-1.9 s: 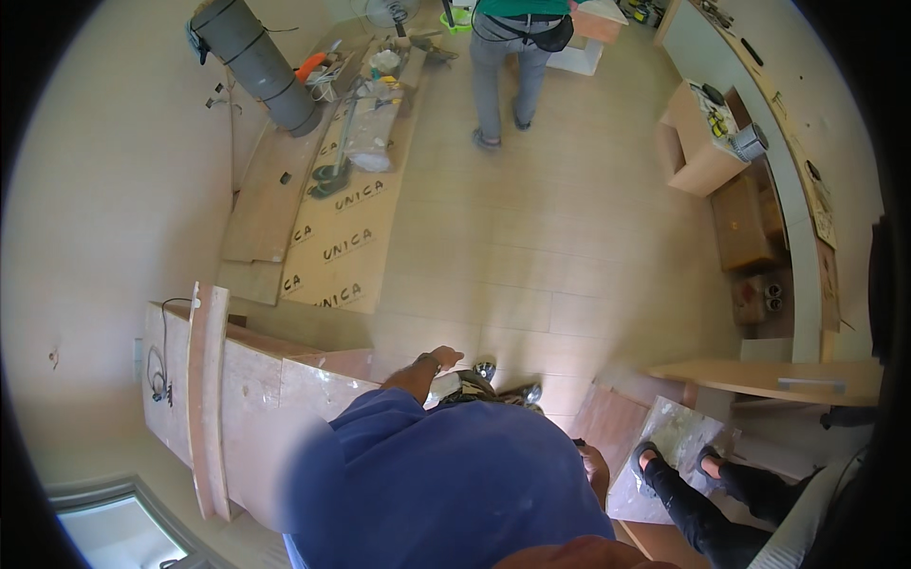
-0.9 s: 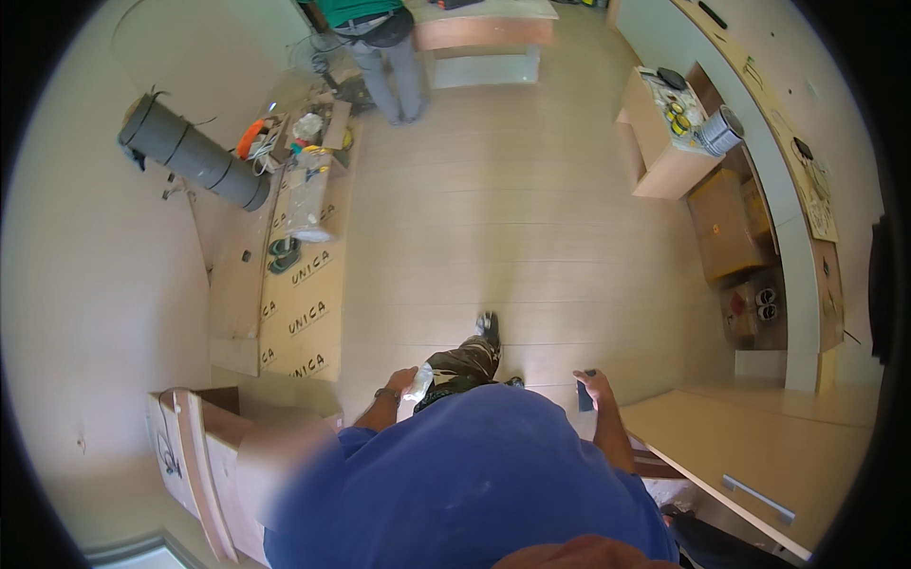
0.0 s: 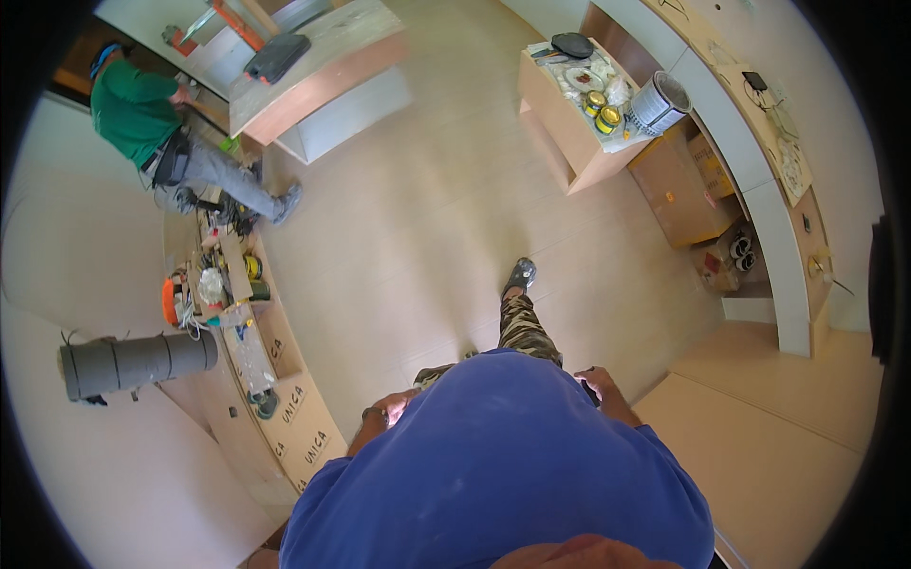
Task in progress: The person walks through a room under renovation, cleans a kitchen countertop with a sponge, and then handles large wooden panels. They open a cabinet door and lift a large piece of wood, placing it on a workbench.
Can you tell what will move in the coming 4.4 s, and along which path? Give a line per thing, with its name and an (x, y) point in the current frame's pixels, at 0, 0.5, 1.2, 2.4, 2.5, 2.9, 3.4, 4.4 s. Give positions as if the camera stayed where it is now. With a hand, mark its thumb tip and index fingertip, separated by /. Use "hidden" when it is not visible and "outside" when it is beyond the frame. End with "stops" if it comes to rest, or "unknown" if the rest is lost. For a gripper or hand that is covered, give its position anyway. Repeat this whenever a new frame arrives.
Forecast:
black flat scraper: (589, 391) (590, 222) (554, 157) (522, 12) (520, 8) outside outside hidden
left hand: (420, 402)/(416, 398) (422, 251)/(414, 271) (403, 128)/(404, 133) (418, 14)/(416, 14) (413, 12)/(412, 12) (403, 8)/(402, 11) outside outside
right hand: (575, 373)/(579, 376) (573, 206)/(578, 210) (535, 142)/(542, 150) (511, 7)/(515, 11) (506, 5)/(511, 9) outside outside outside

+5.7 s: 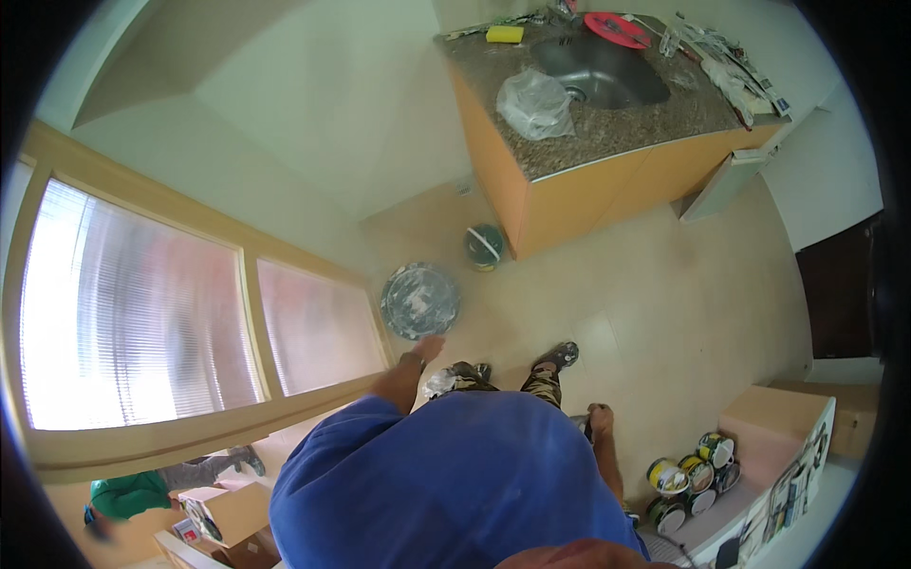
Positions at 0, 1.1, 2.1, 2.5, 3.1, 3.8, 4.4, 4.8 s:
black flat scraper: (588, 428) (681, 334) (735, 287) (749, 234) (757, 217) hidden hidden hidden
white plastic bag with red-handled tool: hidden (727, 94) (727, 94) (727, 94) (727, 94) (722, 71) (729, 70) (735, 81)
left hand: (441, 347)/(441, 344) (540, 249)/(536, 259) (621, 227)/(618, 230) (638, 223)/(635, 227) (735, 127)/(722, 116) (735, 101)/(725, 96) (740, 91)/(728, 86) (748, 122)/(739, 116)
right hand: (588, 408)/(588, 409) (677, 313)/(675, 316) (731, 268)/(727, 271) (740, 219)/(737, 221) (746, 207)/(747, 211) (753, 218)/(752, 221) (752, 209)/(752, 213) (749, 196)/(749, 200)

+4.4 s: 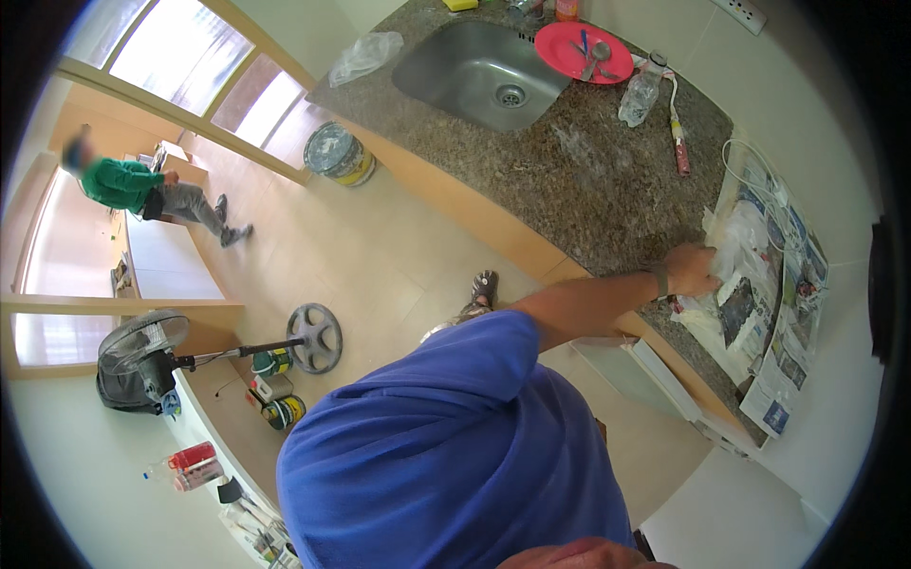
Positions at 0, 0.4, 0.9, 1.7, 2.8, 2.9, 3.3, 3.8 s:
black flat scraper: hidden hidden (600, 351) (557, 343) (345, 267) (341, 261) (348, 316) (365, 375)
white plastic bag with red-handled tool: (735, 245) (726, 263) stops
small whitish lump: hidden (645, 293) (618, 306) (579, 322) (430, 219) (432, 182) (461, 21) hidden
left hand: (713, 284)/(709, 261) (640, 304)/(645, 286) (588, 355)/(591, 340) (551, 336)/(551, 336) (342, 271)/(350, 268) (340, 266)/(348, 263) (347, 319)/(353, 322) (371, 374)/(372, 385)
right hand: (588, 411)/(587, 414) (596, 394)/(592, 399) (622, 326)/(608, 323) (573, 322)/(570, 316) (427, 223)/(427, 221) (427, 186)/(428, 184) (445, 24)/(463, 18) (457, 11)/(471, 2)

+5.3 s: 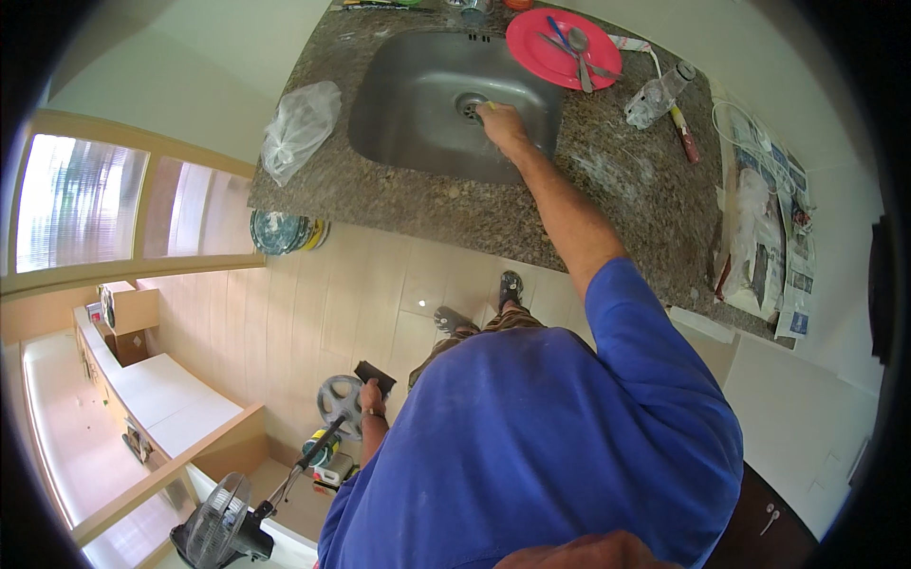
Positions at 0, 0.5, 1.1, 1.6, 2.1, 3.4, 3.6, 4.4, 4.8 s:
black flat scraper: (374, 377) (388, 377) (390, 362) (385, 345) (383, 367) (383, 336) (382, 346) (404, 405) (393, 389)
yellow sponge: (491, 107) (588, 199) (631, 165) (578, 141) (671, 201) (567, 210) (626, 216) (322, 211) (382, 186)
left hand: (375, 380)/(378, 385) (392, 379)/(393, 382) (392, 365)/(393, 364) (386, 346)/(390, 347) (387, 371)/(386, 373) (383, 344)/(385, 345) (385, 351)/(390, 351) (408, 408)/(412, 411) (397, 395)/(398, 397)
right hand: (478, 105)/(481, 115) (588, 210)/(592, 190) (619, 181)/(619, 168) (588, 160)/(592, 136) (659, 219)/(674, 202) (546, 228)/(541, 202) (624, 228)/(624, 218) (337, 216)/(321, 201) (398, 203)/(389, 179)

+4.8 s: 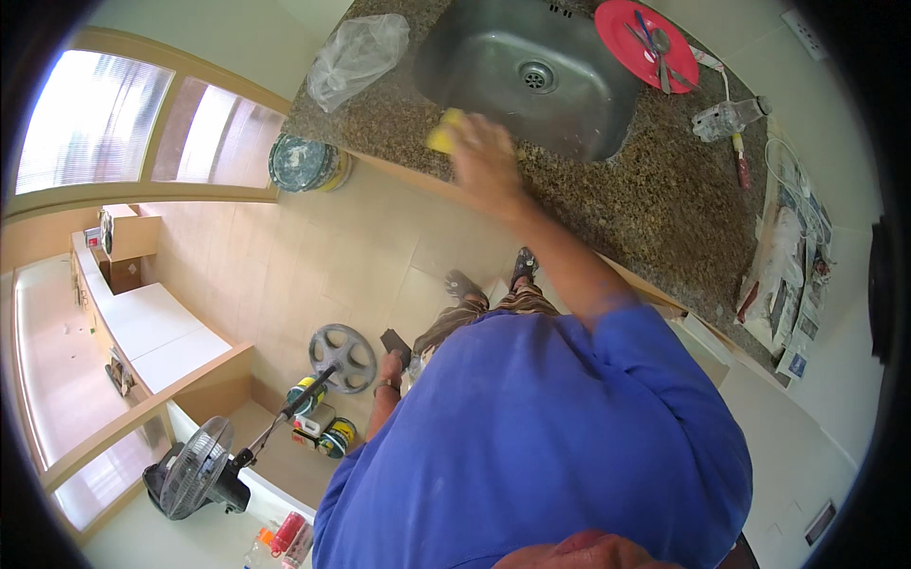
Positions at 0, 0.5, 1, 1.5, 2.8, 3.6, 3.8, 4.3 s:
black flat scraper: (396, 346) (390, 311) (396, 328) (399, 314) (395, 354) (368, 89) (365, 71) (246, 111)
yellow sponge: (446, 131) (633, 176) (644, 148) (692, 170) (442, 132) (416, 128) (402, 126) (367, 21)
crumpled clear plastic bag: (357, 58) (357, 58) (357, 58) (357, 58) (357, 58) (357, 58) (368, 43) (278, 43)
left hand: (400, 353)/(400, 355) (391, 314)/(394, 313) (401, 334)/(399, 335) (402, 319)/(403, 318) (404, 361)/(402, 364) (353, 101)/(354, 85) (355, 83)/(356, 72) (246, 115)/(249, 99)
right hand: (458, 153)/(454, 125) (638, 195)/(649, 173) (641, 164)/(656, 146) (682, 183)/(698, 168) (457, 151)/(444, 125) (430, 152)/(416, 124) (418, 148)/(402, 123) (376, 32)/(368, 16)

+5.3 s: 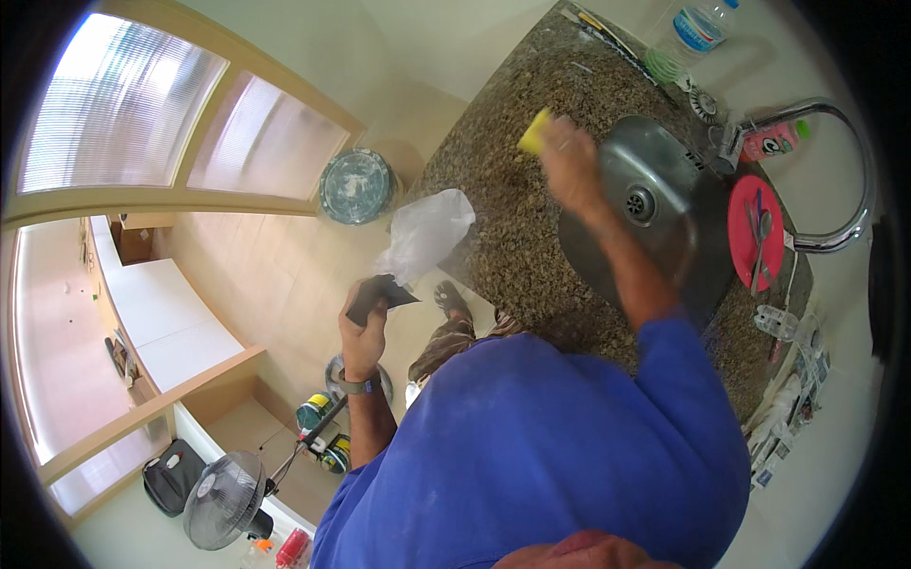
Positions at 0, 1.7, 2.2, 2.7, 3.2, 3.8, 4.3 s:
black flat scraper: (379, 297) (326, 333) (345, 351) (347, 348) (356, 343) stops
yellow sponge: (537, 134) (461, 277) (535, 86) (550, 81) (536, 27) (542, 25) (522, 54)
crumpled clear plastic bag: (426, 235) (333, 262) (349, 287) (350, 281) (367, 275) stops
left hand: (381, 301)/(384, 284) (329, 338)/(318, 320) (347, 356)/(337, 339) (350, 354)/(341, 338) (358, 347)/(352, 333) stops
right hand: (548, 155)/(544, 129) (487, 290)/(463, 273) (550, 102)/(549, 84) (566, 96)/(564, 81) (547, 38)/(545, 29) (548, 41)/(551, 32) (536, 69)/(535, 55)

